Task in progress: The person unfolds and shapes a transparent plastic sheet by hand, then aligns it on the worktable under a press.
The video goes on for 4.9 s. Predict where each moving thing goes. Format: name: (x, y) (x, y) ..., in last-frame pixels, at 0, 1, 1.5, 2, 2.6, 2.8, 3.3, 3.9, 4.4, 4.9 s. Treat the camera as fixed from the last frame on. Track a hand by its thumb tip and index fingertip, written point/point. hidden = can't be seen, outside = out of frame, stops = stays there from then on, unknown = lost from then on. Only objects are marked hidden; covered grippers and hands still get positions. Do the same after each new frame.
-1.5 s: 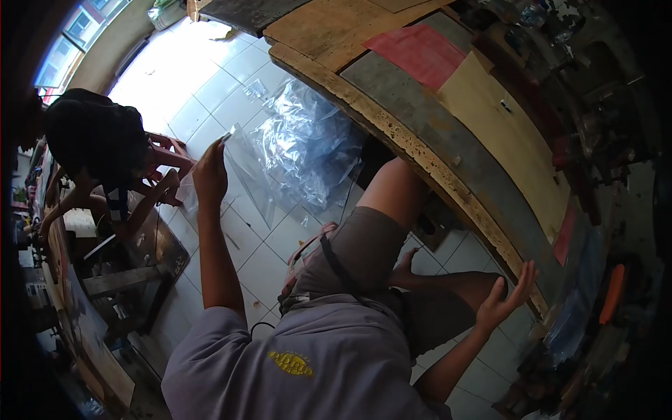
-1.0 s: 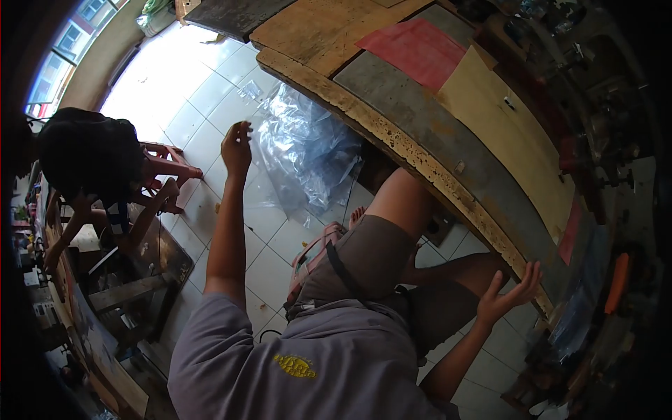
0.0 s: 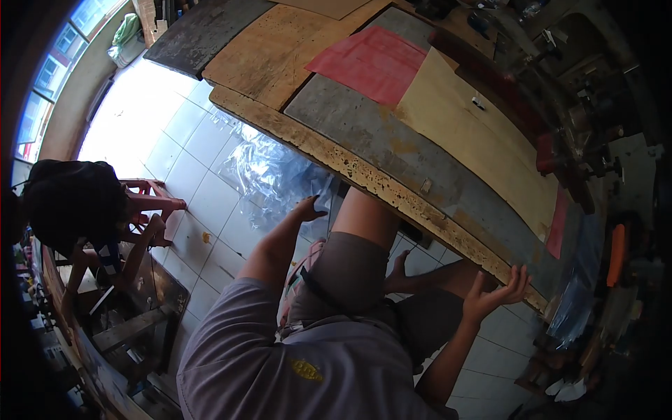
transparent plastic sheet: hidden hidden hidden hidden hidden hidden (581, 292) (583, 336) (573, 362) outside
left hand: (328, 214)/(319, 195) (230, 127)/(233, 122) (263, 123)/(258, 115) (280, 185)/(277, 172) (439, 223)/(441, 198) (438, 224)/(438, 199) (434, 226)/(434, 198) (433, 229)/(437, 202) (490, 358)/(527, 343) (488, 391)/(530, 335)
right hand: (485, 270)/(519, 266) (488, 268)/(516, 268) (487, 268)/(517, 267) (489, 273)/(519, 270) (498, 293)/(518, 281) (554, 311)/(569, 304) (572, 316)/(576, 315) unknown

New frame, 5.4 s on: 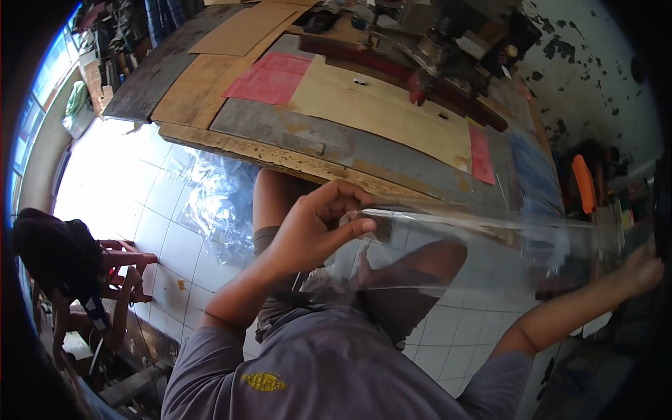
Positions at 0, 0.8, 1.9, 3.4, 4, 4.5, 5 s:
transparent plastic sheet: (472, 252) (451, 242) (394, 190) (336, 287) (344, 266) (391, 234) (383, 261)
left hand: (369, 227)/(368, 199) (325, 238)/(300, 202) (318, 122)/(316, 158) (238, 215)/(246, 269) (262, 190)/(285, 220) (312, 174)/(330, 199) (335, 213)/(342, 251)

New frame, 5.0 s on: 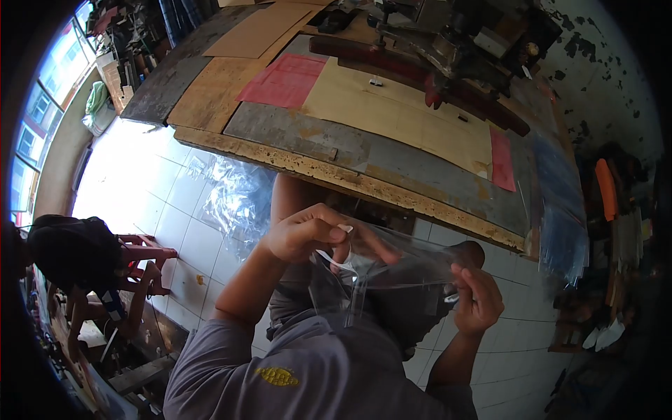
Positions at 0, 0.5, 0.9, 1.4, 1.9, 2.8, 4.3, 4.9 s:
transparent plastic sheet: (388, 275) (407, 276) (427, 288) (395, 269) (382, 260) (407, 255) (404, 209) (401, 194)
left hand: (338, 227)/(344, 265) (389, 233)/(401, 239) (413, 251)/(421, 255) (409, 271)/(420, 264) (418, 261)/(425, 251) (365, 235)/(353, 222) (355, 147)/(352, 134) (347, 133)/(348, 120)
right hand: (460, 275)/(464, 268) (495, 296)/(491, 297) (514, 275)/(508, 267) (411, 268)/(422, 242) (429, 261)/(432, 242) (483, 248)/(481, 237) (488, 182)/(479, 182) (484, 179)/(474, 181)

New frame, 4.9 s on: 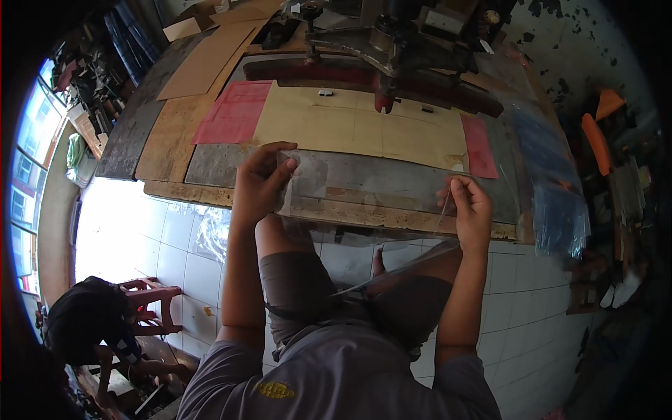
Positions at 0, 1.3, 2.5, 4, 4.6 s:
transparent plastic sheet: (364, 215) (363, 220) (366, 226) (362, 232) (363, 235)
left hand: (295, 163)/(294, 148) (299, 171)/(298, 157) (309, 185)/(305, 172) stops
right hand: (455, 179)/(445, 182) (454, 189)/(445, 179) (447, 202)/(449, 207) (454, 211)/(457, 211) (454, 214)/(457, 212)

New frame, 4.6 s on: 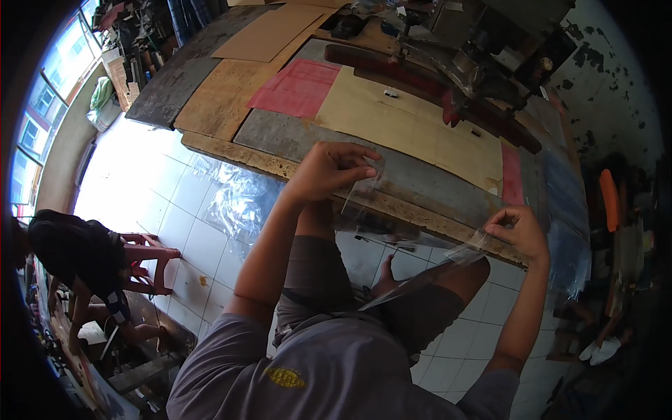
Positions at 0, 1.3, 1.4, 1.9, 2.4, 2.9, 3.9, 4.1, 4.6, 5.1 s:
transparent plastic sheet: (410, 231) (420, 241) (422, 242) (420, 248) (420, 253) (419, 250) (420, 198) (420, 199) (423, 202) (424, 215)
left hand: (373, 173)/(375, 158) (355, 162)/(356, 145) (351, 162)/(353, 145) (340, 168)/(340, 149) (338, 172)/(338, 152) (333, 166)/(332, 148) (376, 116)/(380, 115) (377, 116)/(382, 112) (377, 132)/(378, 121) (380, 151)/(378, 117)
right hand: (488, 230)/(490, 228) (498, 246)/(502, 248) (500, 247)/(506, 248) (500, 252)/(513, 254) (503, 255)/(522, 256) (511, 246)/(535, 248) (484, 159)/(487, 155) (483, 158)/(483, 152) (486, 168)/(485, 159) (479, 180)/(483, 164)

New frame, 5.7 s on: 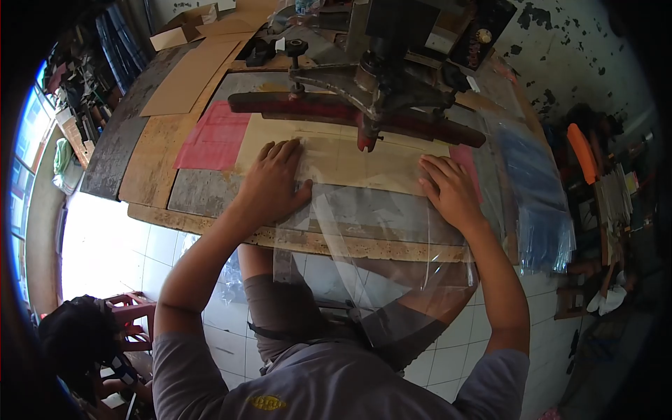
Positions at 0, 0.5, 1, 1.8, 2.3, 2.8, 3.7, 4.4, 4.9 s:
transparent plastic sheet: (370, 233) (372, 215) (369, 218) (369, 210) (356, 213) (356, 212) (362, 224) (353, 222) (370, 224)
right hand: (424, 182)/(425, 164) (424, 177)/(426, 157) (423, 177)/(425, 155) (424, 177)/(426, 155) (422, 176)/(423, 155) (422, 177)/(423, 155) (423, 178)/(425, 158) (426, 180)/(431, 166) (470, 206)/(467, 195)

